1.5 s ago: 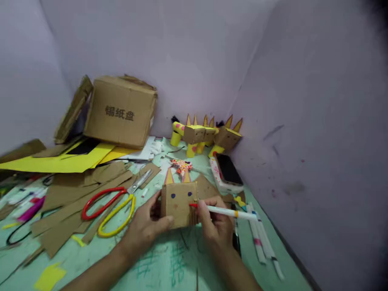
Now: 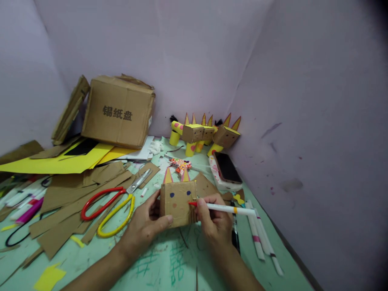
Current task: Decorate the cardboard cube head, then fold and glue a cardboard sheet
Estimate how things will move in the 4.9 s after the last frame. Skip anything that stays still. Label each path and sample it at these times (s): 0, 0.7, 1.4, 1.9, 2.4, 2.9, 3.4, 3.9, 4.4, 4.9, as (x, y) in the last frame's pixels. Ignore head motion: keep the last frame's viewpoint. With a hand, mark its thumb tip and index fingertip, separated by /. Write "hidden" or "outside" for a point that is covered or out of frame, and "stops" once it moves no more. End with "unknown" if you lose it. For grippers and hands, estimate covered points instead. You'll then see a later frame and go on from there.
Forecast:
white marker with red tip: (222, 208) (231, 214) (228, 207) (235, 203) (235, 204) (234, 205) (232, 210) (227, 213) stops
right hand: (199, 200)/(198, 210) (208, 202)/(205, 210) (208, 197)/(205, 207) (215, 191)/(212, 201) (214, 193)/(211, 202) (211, 196)/(210, 204) (209, 200)/(207, 208) (203, 202)/(202, 210) stops

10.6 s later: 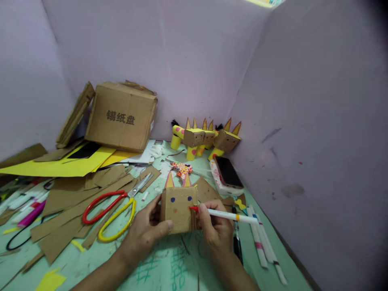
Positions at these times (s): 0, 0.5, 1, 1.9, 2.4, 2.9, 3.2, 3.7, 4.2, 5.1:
white marker with red tip: (224, 214) (224, 215) (223, 215) (225, 213) (223, 214) (223, 213) (236, 216) (225, 216) (224, 217) (238, 216)
right hand: (201, 205)/(200, 214) (201, 207)/(199, 214) (201, 207)/(199, 214) (202, 205)/(200, 214) (199, 206)/(197, 213) (200, 205)/(197, 212) (210, 204)/(209, 212) (202, 207)/(201, 215) (201, 208)/(199, 216) (212, 202)/(211, 209)

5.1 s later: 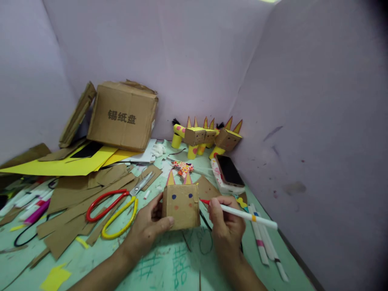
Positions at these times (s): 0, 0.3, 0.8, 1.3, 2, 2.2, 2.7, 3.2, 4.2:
white marker with red tip: (238, 213) (230, 211) (222, 213) (222, 213) (223, 215) (224, 214) (224, 215) (214, 219) (212, 216)
right hand: (213, 200)/(211, 207) (207, 200)/(205, 208) (199, 204)/(198, 212) (199, 205)/(198, 213) (201, 204)/(200, 212) (201, 204)/(200, 211) (201, 205)/(200, 212) (191, 210)/(189, 219) (190, 207)/(188, 215)

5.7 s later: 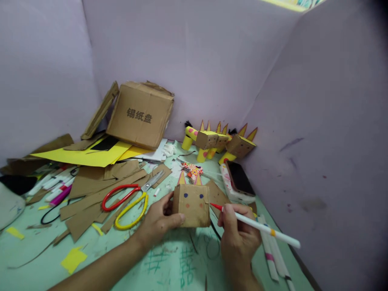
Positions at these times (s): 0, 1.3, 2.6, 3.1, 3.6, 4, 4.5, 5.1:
white marker with red tip: (253, 224) (232, 223) (230, 222) (230, 222) (233, 221) (241, 230) (236, 237) (231, 237)
right hand: (227, 204)/(225, 214) (207, 213)/(205, 220) (206, 212)/(204, 220) (205, 211)/(204, 219) (209, 212)/(207, 220) (214, 215)/(214, 214) (208, 218)/(209, 224) (205, 218)/(204, 224)

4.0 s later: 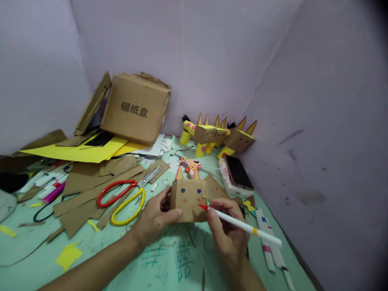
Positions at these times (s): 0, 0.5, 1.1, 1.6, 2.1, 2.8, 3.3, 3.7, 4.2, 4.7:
white marker with red tip: (239, 224) (233, 231) (228, 231) (229, 230) stops
right hand: (212, 209)/(211, 208) (206, 213)/(207, 219) (202, 213)/(201, 219) (204, 213)/(204, 221) stops

